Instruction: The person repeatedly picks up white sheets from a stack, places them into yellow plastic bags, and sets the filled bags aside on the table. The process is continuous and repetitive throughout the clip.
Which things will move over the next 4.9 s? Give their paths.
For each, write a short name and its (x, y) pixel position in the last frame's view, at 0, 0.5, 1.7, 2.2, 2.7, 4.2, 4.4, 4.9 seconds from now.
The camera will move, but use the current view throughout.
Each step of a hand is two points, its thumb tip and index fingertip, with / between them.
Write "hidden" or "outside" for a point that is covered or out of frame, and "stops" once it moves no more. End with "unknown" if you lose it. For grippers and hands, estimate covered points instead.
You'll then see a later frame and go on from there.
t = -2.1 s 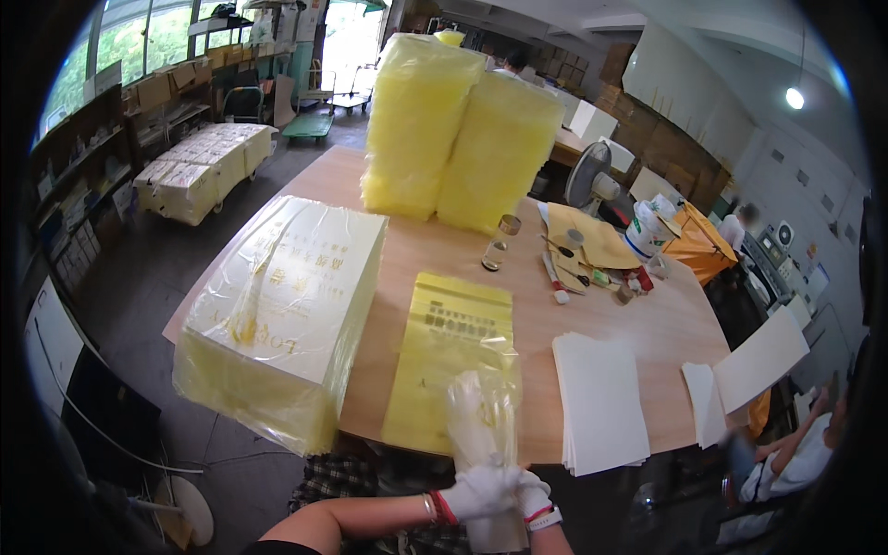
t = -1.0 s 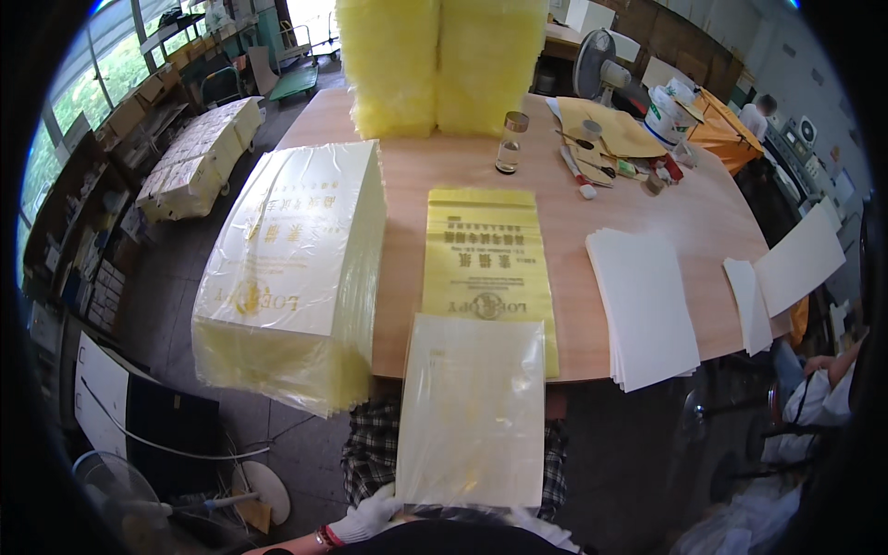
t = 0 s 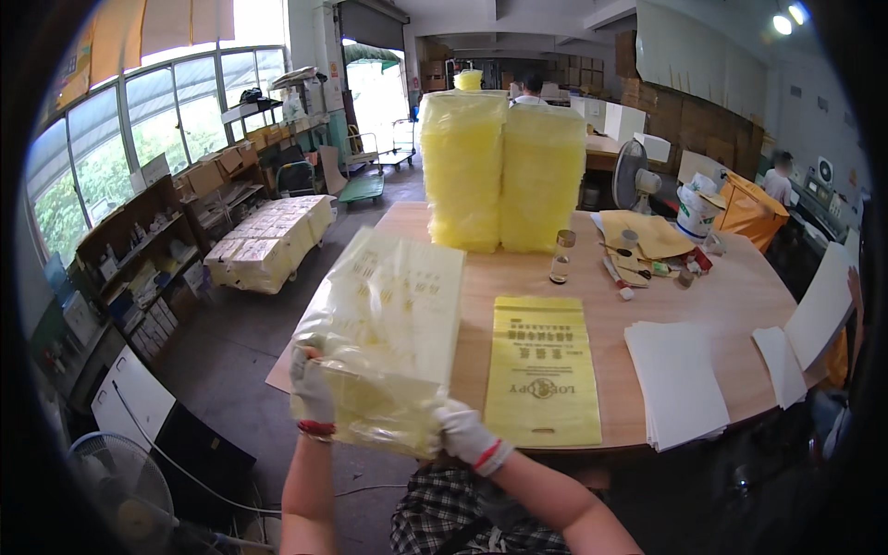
yellow printed plastic bag: (541, 368) (541, 368) (565, 348) (558, 366) (558, 366) (543, 402) (546, 409) (532, 474)
white paper sheet: (677, 380) (677, 380) (677, 380) (679, 380) (642, 436) (532, 460) (532, 479) (532, 476)
left hand: (319, 365)/(322, 366) (490, 476)/(490, 469) (563, 378)/(563, 365) (541, 434)/(547, 412) (601, 467)/(611, 460) (491, 425)/(488, 416) (484, 458)/(480, 452) (455, 541)/(461, 532)
right hand: (438, 415)/(428, 407) (524, 498)/(519, 498) (532, 416)/(537, 404) (655, 449)/(670, 428) (628, 473)/(625, 467) (591, 449)/(599, 422) (582, 477)/(600, 445) (554, 552)/(562, 529)

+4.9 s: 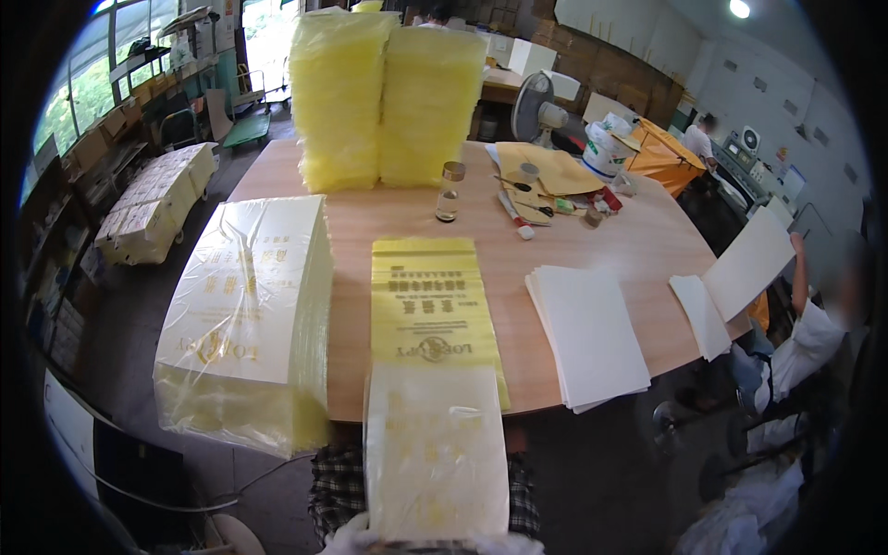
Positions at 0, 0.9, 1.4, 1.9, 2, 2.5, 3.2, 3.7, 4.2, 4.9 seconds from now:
yellow printed plastic bag: (436, 451) (234, 317) (237, 296) stops
white paper sheet: (436, 454) (234, 296) (239, 282) stops
yellow printed plastic bag: (433, 314) (433, 314) (433, 314) (430, 325) (431, 325) (430, 324) (427, 327) (427, 327) (427, 327) (437, 355)
white paper sheet: (591, 333) (591, 333) (591, 333) (591, 333) (591, 333) (591, 333) (588, 328) (553, 404) (543, 396) (442, 442)
left hand: (375, 535)/(378, 525) (163, 367)/(168, 366) (358, 454)/(357, 451) (439, 389)/(436, 387) (440, 386)/(436, 384) (431, 334)/(431, 330) (449, 422)/(450, 405) (517, 441)/(524, 433) (494, 458)/(494, 418) (452, 441)/(460, 428)
right hand: (484, 529)/(485, 503) (292, 406)/(285, 399) (420, 457)/(414, 451) (467, 452)/(461, 448) (460, 420)/(453, 418) (444, 378)/(450, 370) (571, 398)/(584, 373) (561, 455)/(561, 447) (524, 447)/(528, 427) (488, 404)/(512, 378)

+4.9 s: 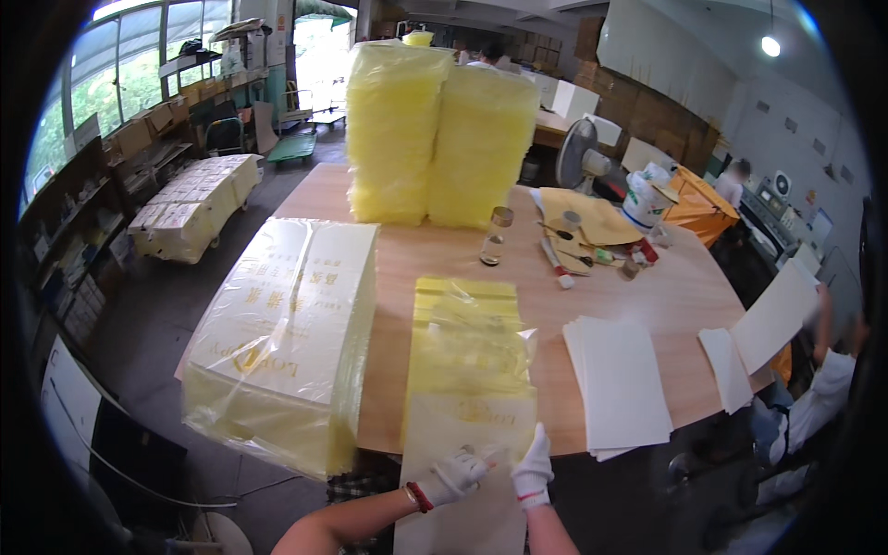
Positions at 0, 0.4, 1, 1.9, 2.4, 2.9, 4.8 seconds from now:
yellow printed plastic bag: (472, 395) (471, 404) (461, 476) (489, 444) (306, 312) (286, 319) (286, 319)
white paper sheet: (466, 479) (464, 476) (460, 488) (490, 433) (311, 288) (289, 304) (289, 304)
left hand: (478, 479)/(487, 468) (419, 426)/(417, 421) (400, 531)/(393, 519) (441, 509)/(445, 508) (213, 388)/(225, 398) (340, 482)/(343, 479) (519, 479)/(525, 469)
right hand: (516, 447)/(543, 424) (523, 456)/(542, 419) (511, 531)/(536, 497) (574, 512)/(567, 506) (375, 433)/(358, 425) (423, 503)/(416, 500) (601, 431)/(615, 420)

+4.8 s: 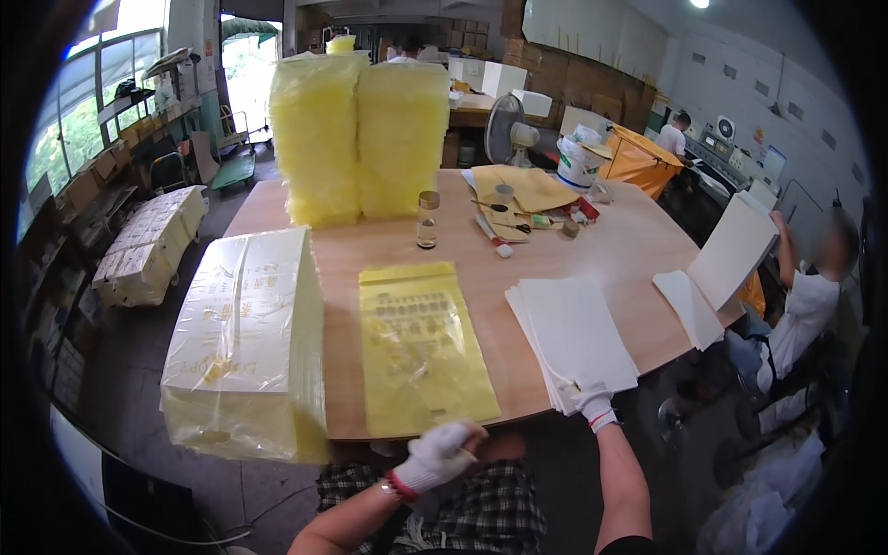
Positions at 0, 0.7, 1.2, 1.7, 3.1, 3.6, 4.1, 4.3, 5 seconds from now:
yellow printed plastic bag: (423, 347) (423, 347) (402, 354) (407, 358) (425, 423) (242, 326) stops
white paper sheet: (574, 337) (513, 421) (493, 457) (428, 419) (423, 409) (247, 295) (238, 312) stops
yellow printed plastic bag: hidden hidden hidden (393, 304) (393, 304) (393, 304) (393, 304) (400, 343) (414, 344)
left hand: (476, 442)/(479, 432) (498, 489)/(488, 449) (468, 417)/(466, 394) (408, 421)/(415, 402) (389, 493)/(388, 492) (181, 396)/(189, 397) (351, 476)/(350, 470) (427, 427)/(423, 418) (398, 360)/(401, 363)
right hand: (560, 387)/(572, 374) (516, 453)/(515, 441) (501, 465)/(502, 449) (478, 398)/(482, 374) (512, 476)/(507, 467) (328, 404)/(314, 402) (409, 477)/(403, 476) (452, 471)/(446, 470) (452, 405)/(463, 401)

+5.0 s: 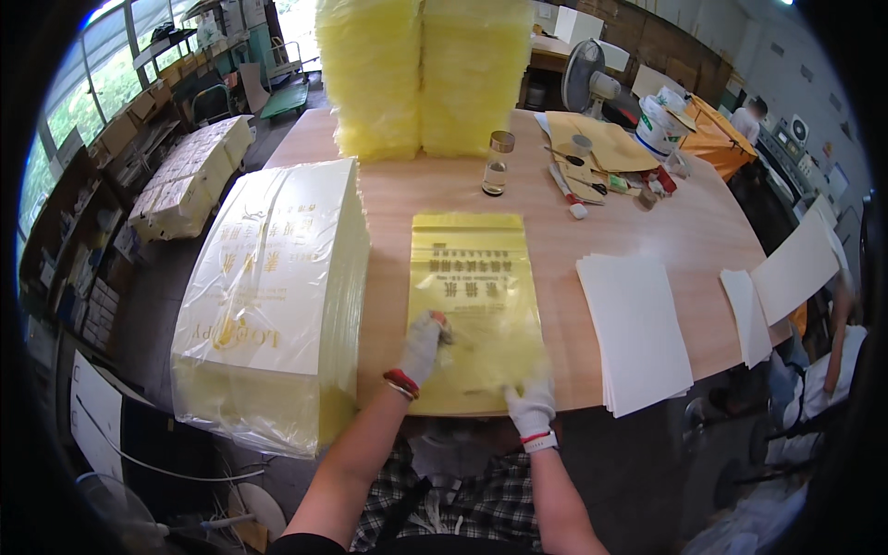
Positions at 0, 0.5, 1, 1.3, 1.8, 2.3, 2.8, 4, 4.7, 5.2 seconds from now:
yellow printed plastic bag: (475, 312) (477, 310) (475, 316) (475, 316) (475, 316) (475, 316) (463, 314) (472, 355) (455, 414) (410, 380)
white paper sheet: (635, 330) (635, 330) (635, 328) (636, 332) (628, 356) (572, 398) (600, 367) (464, 442) (457, 397) (409, 359)
white paper sheet: hidden hidden hidden hidden hidden (590, 399) (573, 408) (597, 391) stops
left hand: (452, 326)/(455, 329) (498, 326)/(494, 301) (506, 425)/(513, 416) (567, 459)/(571, 455) (561, 442)/(564, 441) (525, 441)/(527, 411) (506, 381)/(502, 342) (406, 402)/(402, 389) (378, 494)/(376, 493) (349, 498)/(343, 508)
right hand: (502, 384)/(514, 380) (466, 381)/(476, 355) (614, 406)/(641, 367) (620, 390)/(625, 384) (604, 417)/(603, 408) (625, 428)/(613, 426) (572, 447)/(574, 449) (530, 418)/(542, 382) (521, 506)/(522, 487) (467, 436)/(458, 423)

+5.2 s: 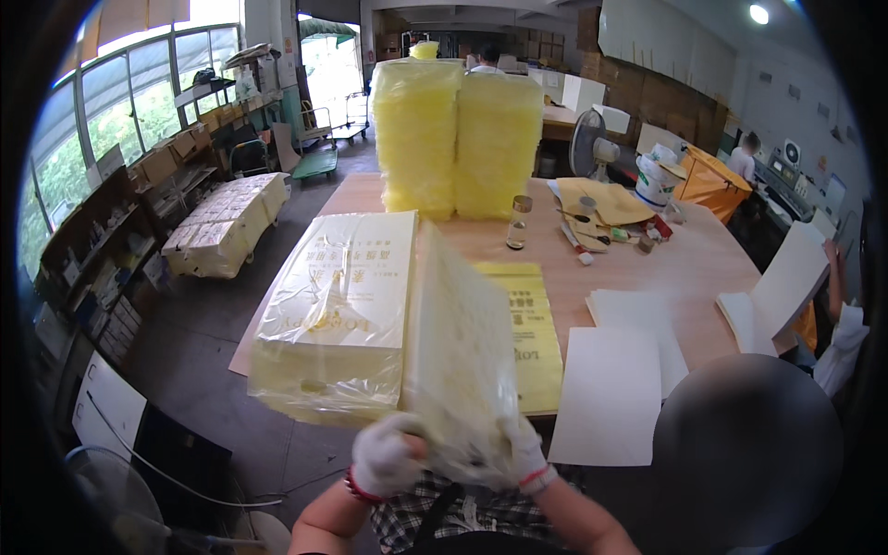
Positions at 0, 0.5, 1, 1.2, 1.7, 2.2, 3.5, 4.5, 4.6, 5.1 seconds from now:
yellow printed plastic bag: (465, 364) (344, 292) stops
white paper sheet: (465, 347) (348, 277) stops
yellow printed plastic bag: (524, 333) (524, 333) (524, 333) (505, 324) (512, 326) (513, 324) (509, 336) stops
white paper sheet: (609, 395) (609, 395) (608, 392) (625, 375) (641, 345) (638, 340) (640, 346) (596, 409) (598, 405) (624, 394)
left hand: (421, 439)/(416, 447) (280, 409)/(281, 407) (493, 429)/(494, 420) (512, 403)/(507, 394) (503, 400)/(501, 400) (512, 384)/(509, 381) (524, 430)/(532, 414) (546, 443)/(542, 421) (548, 452)/(544, 423) (528, 365)/(526, 337)
right hand: (505, 422)/(496, 414) (448, 422)/(436, 418) (613, 458)/(611, 458) (642, 426)/(642, 421) (667, 387)/(667, 391) (517, 402)/(514, 397) (619, 407)/(640, 376) (625, 442)/(619, 438) (621, 436)/(615, 431) (604, 444)/(612, 429)

